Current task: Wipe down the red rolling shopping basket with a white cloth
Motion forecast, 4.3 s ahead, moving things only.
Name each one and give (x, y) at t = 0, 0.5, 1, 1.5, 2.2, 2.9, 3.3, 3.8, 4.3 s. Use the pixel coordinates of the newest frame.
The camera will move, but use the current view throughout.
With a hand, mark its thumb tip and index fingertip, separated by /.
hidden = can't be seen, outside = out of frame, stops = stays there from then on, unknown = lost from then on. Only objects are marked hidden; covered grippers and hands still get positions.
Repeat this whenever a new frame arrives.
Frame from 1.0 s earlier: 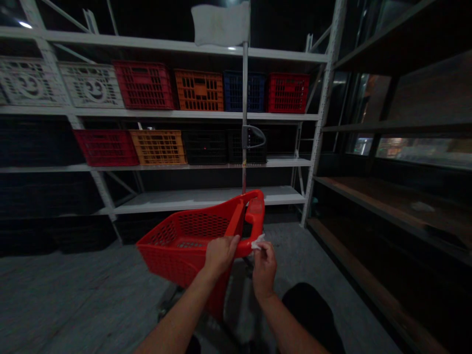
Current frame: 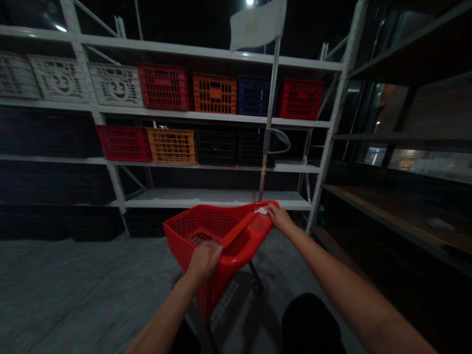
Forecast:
red rolling shopping basket: (217, 244) (216, 240) (214, 237) (221, 232) (225, 233) (226, 232) (225, 232) (223, 233) (218, 234)
white cloth: (263, 210) (259, 208) (241, 231) (244, 222) (246, 229) (265, 215) (265, 212) (258, 206) (252, 213)
left hand: (221, 246)/(219, 260) (260, 250)/(246, 249) (252, 246)/(240, 241) (244, 244)/(233, 242) (241, 242)/(230, 239) (240, 241)/(229, 238) (235, 241)/(226, 238) (223, 241)/(214, 239) (191, 240)/(188, 239)
right hand: (267, 211)/(263, 210) (261, 205)/(258, 208) (242, 228)/(239, 230) (251, 217)/(250, 219) (253, 244)/(248, 241) (267, 223)/(269, 214) (265, 217)/(266, 208) (261, 206)/(259, 209) (255, 213)/(253, 216)

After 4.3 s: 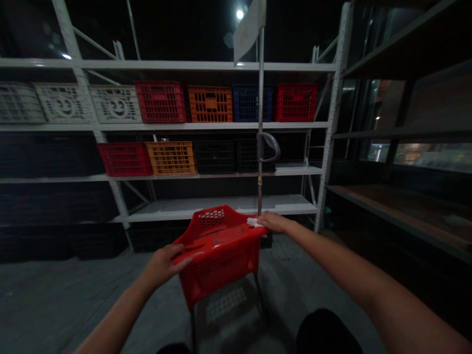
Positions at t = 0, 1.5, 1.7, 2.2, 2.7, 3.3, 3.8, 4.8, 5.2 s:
red rolling shopping basket: (219, 249) (213, 249) (216, 249) (227, 243) (229, 242) (227, 245) (225, 247) (226, 260) (231, 261)
white cloth: (254, 222) (230, 248) (239, 247) (264, 228) (266, 233) (252, 225) (245, 186) (221, 233) (218, 264)
left hand: (190, 258)/(188, 256) (210, 241)/(212, 240) (213, 240)/(215, 238) (228, 238)/(230, 234) (229, 236)/(230, 232) (223, 241)/(226, 236) (216, 243)/(222, 237) (222, 263)/(218, 270) (207, 272)/(204, 269)
right hand: (257, 222)/(255, 226) (228, 244)/(231, 246) (245, 253)/(234, 251) (262, 230)/(255, 228) (265, 239)/(258, 237) (253, 227)/(251, 220) (246, 182)/(243, 182) (221, 228)/(217, 228) (225, 263)/(215, 259)

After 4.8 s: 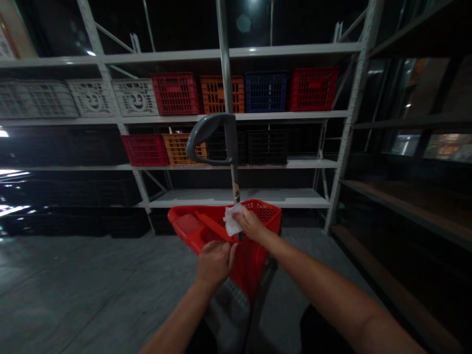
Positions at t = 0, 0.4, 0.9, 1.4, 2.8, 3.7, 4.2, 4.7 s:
red rolling shopping basket: (237, 244) (242, 245) (247, 248) (248, 254) (246, 247) (255, 249) (259, 244) (261, 242)
white cloth: (233, 219) (231, 248) (225, 249) (212, 228) hidden (274, 245) (251, 240) (324, 244)
left hand: (234, 246)/(230, 253) (221, 253)/(217, 251) (208, 243)/(205, 247) (211, 245)/(196, 254) (213, 248)/(201, 257) (216, 235)/(205, 241) (217, 228)/(206, 233) (218, 224)/(207, 229)
right hand: (233, 215)/(230, 215) (236, 247)/(228, 243) (233, 253)/(221, 243) (216, 228)/(210, 224) unknown

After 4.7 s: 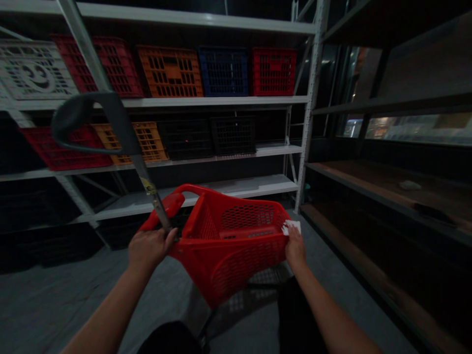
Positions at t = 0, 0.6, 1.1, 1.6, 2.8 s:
white cloth: (291, 227) (212, 229) (270, 224) (279, 225) (284, 227)
left hand: (176, 231)/(163, 239) (187, 226)/(174, 233) (182, 227)/(169, 234) (179, 228)/(165, 238) (176, 228)/(165, 234)
right hand: (291, 240)/(286, 225) (216, 243)/(207, 229) (274, 237)/(266, 223) (282, 235)/(276, 223) (291, 237)/(285, 225)

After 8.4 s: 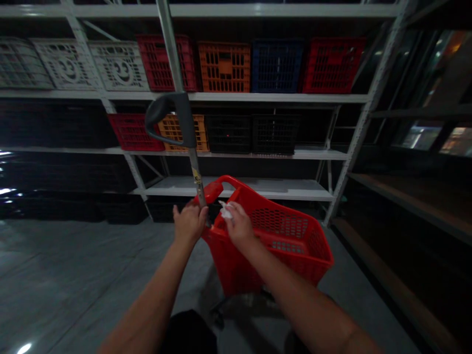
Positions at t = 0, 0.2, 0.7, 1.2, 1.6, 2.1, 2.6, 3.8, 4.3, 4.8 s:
red rolling shopping basket: (260, 239) (260, 239) (259, 238) (259, 235) (257, 235) (259, 233) (255, 232) (249, 222) (248, 222) (242, 228)
white cloth: (226, 211) (214, 225) (235, 230) (240, 231) (247, 235) (284, 242) (269, 242) (280, 257) (278, 256) (289, 241)
left hand: (206, 210)/(202, 208) (211, 215)/(202, 220) (213, 212)/(205, 217) (214, 211)/(206, 216) (208, 209)/(200, 214) (212, 208)/(202, 213) (206, 205)/(197, 211) (261, 240)/(256, 248) (259, 240)/(255, 248) (248, 250)/(241, 259)
right hand: (230, 221)/(224, 212) (218, 236)/(209, 225) (240, 243)/(231, 234) (242, 238)/(235, 231) (255, 244)/(247, 233) (291, 251)/(284, 239) (277, 251)/(266, 238) (286, 264)/(277, 253) (284, 270)/(274, 257) (298, 255)/(287, 244)

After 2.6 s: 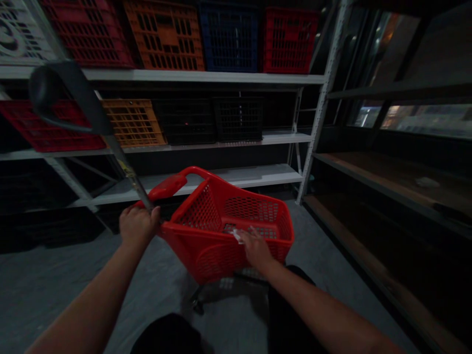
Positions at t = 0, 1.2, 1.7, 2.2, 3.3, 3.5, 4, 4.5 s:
red rolling shopping basket: (224, 227) (215, 219) (215, 219) (208, 226) (197, 231) (200, 234) (198, 238) (201, 240)
white cloth: (237, 235) (250, 248) (248, 247) (259, 229) (251, 233) (246, 232) (239, 248) (233, 222)
left hand: (159, 209)/(150, 217) (229, 235)/(226, 243) (227, 236)/(225, 244) (216, 249)/(210, 259) (241, 263)/(236, 269) (235, 272)/(230, 278) (220, 287)/(215, 291) (215, 297)/(209, 305)
right hand: (246, 243)/(234, 232) (256, 253)/(247, 244) (254, 259)/(244, 249) (268, 241)/(256, 232) (260, 247)/(250, 240) (256, 244)/(244, 237) (248, 259)/(236, 253) (235, 228)/(227, 224)

